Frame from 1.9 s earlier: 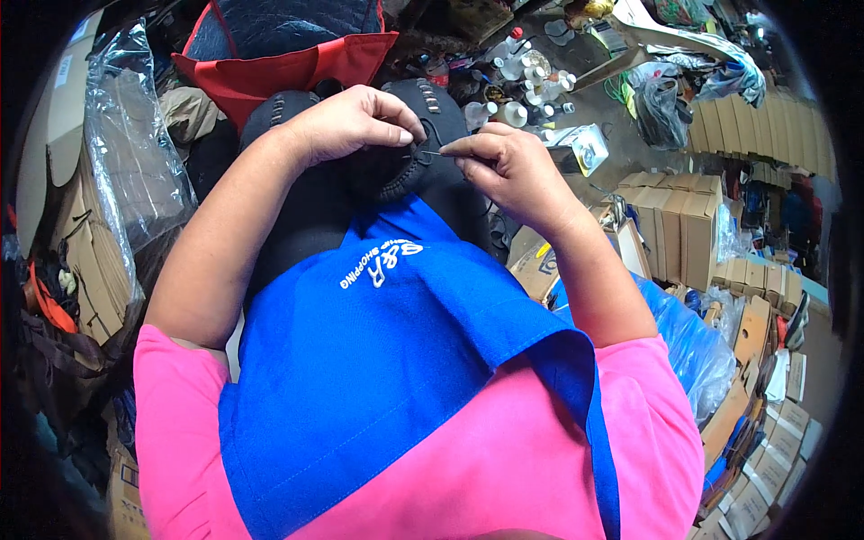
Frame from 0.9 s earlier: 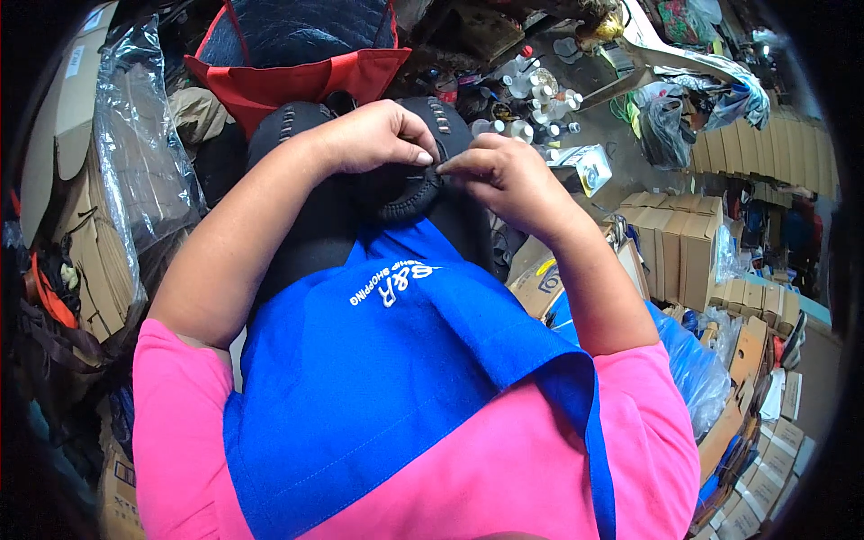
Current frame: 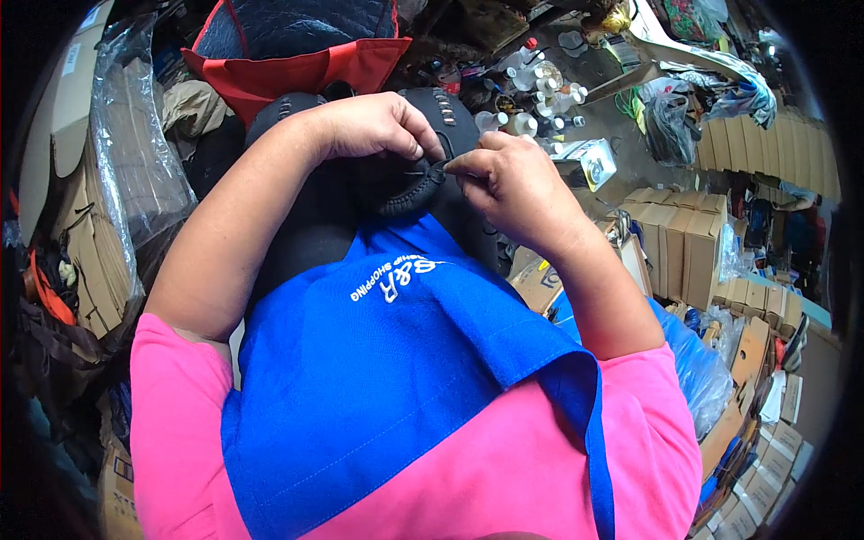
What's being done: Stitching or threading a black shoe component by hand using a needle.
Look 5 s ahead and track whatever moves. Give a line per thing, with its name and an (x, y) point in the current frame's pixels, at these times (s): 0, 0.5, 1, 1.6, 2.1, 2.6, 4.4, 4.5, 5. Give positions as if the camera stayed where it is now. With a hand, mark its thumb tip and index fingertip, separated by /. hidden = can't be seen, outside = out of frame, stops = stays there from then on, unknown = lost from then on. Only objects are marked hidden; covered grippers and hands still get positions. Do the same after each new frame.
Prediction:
black shoe upper: (406, 186) (406, 185) (409, 186) (399, 172) (404, 179) (406, 177) (410, 173) (402, 169) (410, 171)
steel sewing needle: (441, 169) (442, 168) (441, 166) (431, 168) (432, 170) (430, 167) hidden (396, 165) hidden
steel sewing needle: hidden hidden hidden (403, 126) (417, 171) (418, 168) hidden (444, 159) (454, 162)
black thread: (447, 144) (447, 142) (448, 143) (443, 142) (441, 143) (443, 141) (434, 142) (442, 140) (484, 150)
left hand: (413, 160)/(438, 160) (412, 159)/(438, 159) (416, 169)/(438, 158) (366, 130)/(389, 114) (378, 171)/(397, 163) (383, 170)/(399, 163) (396, 168)/(397, 160) (373, 170)/(372, 162) (393, 164)/(396, 156)
right hand: (471, 187)/(458, 176) (472, 189)/(457, 171) (470, 177)/(451, 167) (459, 190)/(447, 172) (465, 178)/(443, 166) (461, 178)/(439, 167) (439, 169)/(440, 163) (457, 163)/(462, 162) (510, 182)/(506, 181)

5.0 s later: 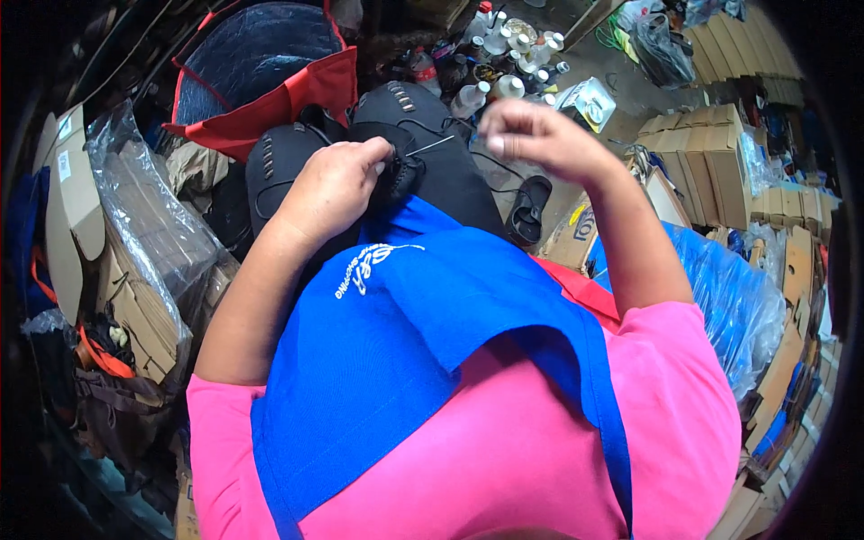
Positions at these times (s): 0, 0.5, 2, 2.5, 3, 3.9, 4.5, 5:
black shoe upper: (394, 165) (392, 166) (369, 169) (390, 173) (388, 183) (381, 183) (375, 170) (370, 169)
steel sewing needle: (432, 144) hidden (478, 142) (412, 149) (406, 162) hidden hidden hidden
black thread: (456, 124) hidden (432, 146) (450, 150) (434, 147) (407, 142) (431, 159) (434, 125)
left hand: (378, 163)/(379, 155) (376, 169)/(376, 161) (320, 184)/(327, 150) (394, 156)/(394, 148) (390, 166)/(406, 155) (391, 156)/(397, 144) (329, 178)/(331, 159) (279, 103)/(331, 99)
right hand: (489, 147)/(489, 147) (436, 158)/(433, 151) (503, 150)/(485, 135) (434, 138)/(425, 134) (439, 167)/(426, 159) (427, 170)/(421, 159) (428, 183)/(429, 154) (482, 64)/(450, 76)

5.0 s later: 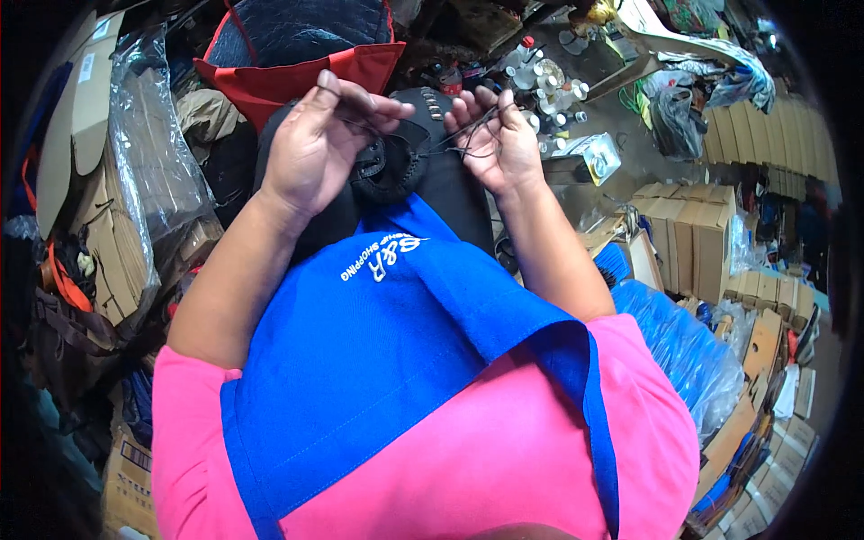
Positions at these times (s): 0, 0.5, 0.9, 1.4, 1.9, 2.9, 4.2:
steel sewing needle: hidden hidden hidden hidden (473, 186) (429, 165) (433, 160)
black thread: (456, 136) (454, 152) (321, 131) (324, 132) (447, 179) (448, 200) (454, 199)
left hand: (321, 71)/(372, 83) (248, 135)/(259, 106) (371, 215)/(377, 186) (392, 215)/(401, 181) (392, 213)/(392, 185) (405, 155)/(428, 152) (412, 163)/(427, 151)
right hand: (513, 91)/(481, 94) (525, 173)/(522, 150) (415, 157)/(423, 141) (431, 144)/(454, 144) (480, 196)/(505, 203) (454, 187)/(441, 169) (456, 170)/(438, 163)

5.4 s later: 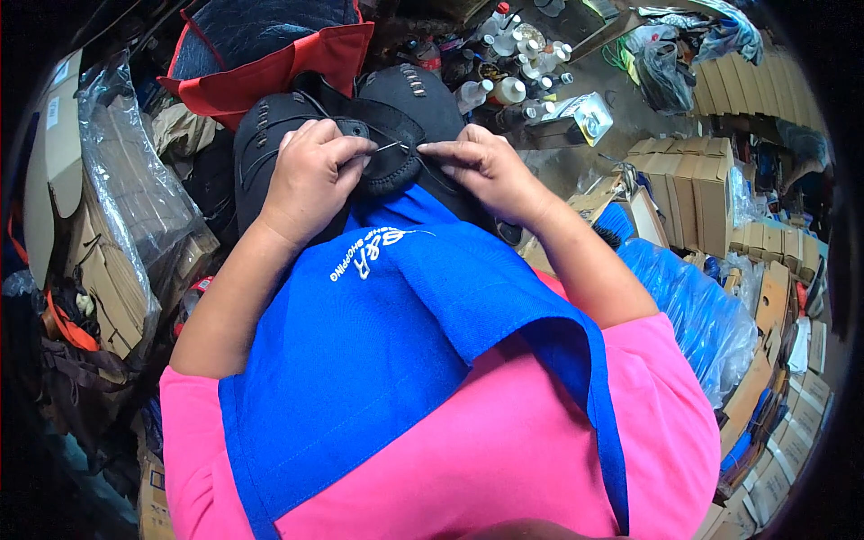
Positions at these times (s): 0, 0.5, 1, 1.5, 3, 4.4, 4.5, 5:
steel sewing needle: (387, 146) (393, 149) (399, 148) (392, 147) hidden (464, 126) (426, 123) (415, 143)
steel sewing needle: (412, 148) (418, 149) (418, 150) (423, 146) hidden (377, 153) stops
black thread: (439, 180) (445, 186) (446, 185) (446, 179) (296, 123) (437, 144) (441, 144) hidden
left hand: (357, 163)/(369, 148) (358, 156)/(379, 142) (373, 157)/(388, 145) (381, 161)/(387, 147) (368, 156)/(377, 150) (344, 154)/(366, 122) (384, 140)/(400, 116) (400, 145)/(402, 139)
right hand: (449, 174)/(424, 156) (445, 150)/(424, 147) (448, 155)/(421, 147) (433, 159)/(418, 143) (440, 149)/(423, 147) (480, 141)/(465, 125) (445, 132)/(436, 118) (430, 152)/(421, 141)

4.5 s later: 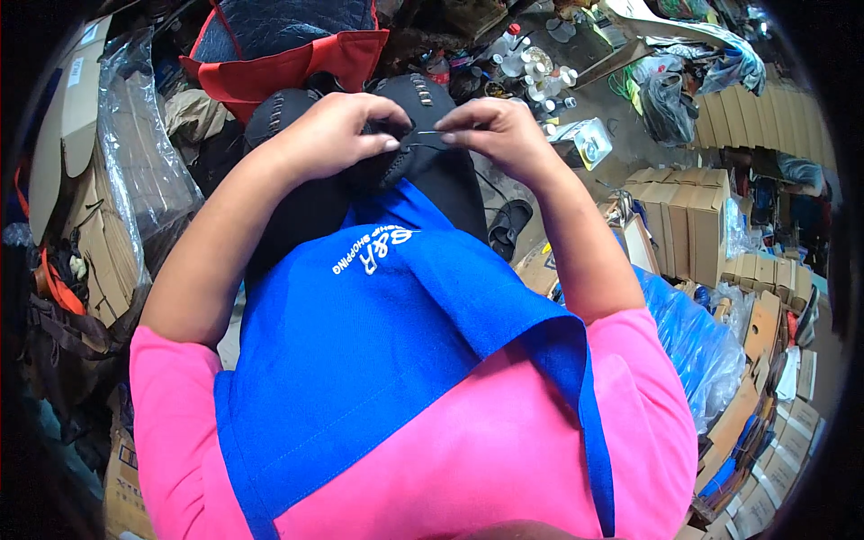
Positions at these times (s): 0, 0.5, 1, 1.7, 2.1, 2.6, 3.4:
steel sewing needle: (431, 132) (418, 151) (421, 158) hidden hidden (438, 163) hidden
black thread: (443, 151) hidden hidden (406, 145) (448, 146) (481, 182) (310, 125)
left hand: (389, 141)/(406, 120) (403, 147)/(406, 143) (386, 162)/(416, 153) (394, 142)/(404, 132) (331, 192)/(335, 167) (290, 42)/(276, 79) (357, 196)/(361, 174)
right hand: (447, 140)/(440, 127) (431, 158)/(424, 146) (441, 172)/(430, 159) (427, 165)/(416, 157) (541, 133)/(521, 145) (522, 224)/(535, 232) (400, 150)/(408, 137)

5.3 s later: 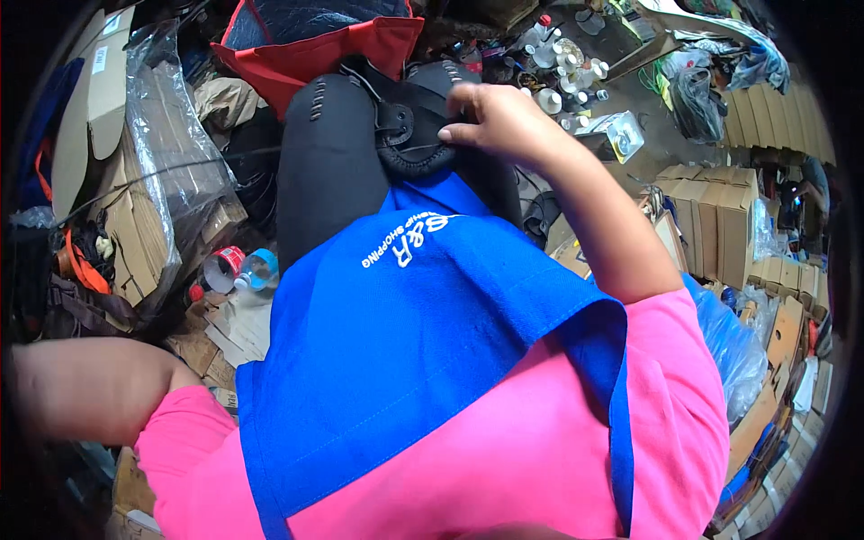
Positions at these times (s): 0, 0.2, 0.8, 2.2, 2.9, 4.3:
black shoe upper: (412, 134) (412, 130) (422, 147) (428, 149) (421, 137) (426, 138)
steel sewing needle: hidden hidden (488, 132) (463, 138) (453, 142) (462, 141)
right hand: (447, 129)/(466, 119) (452, 138)/(479, 126) (514, 146)/(523, 152) (484, 136)/(470, 133) (483, 157)/(464, 138) (477, 151)/(458, 133)

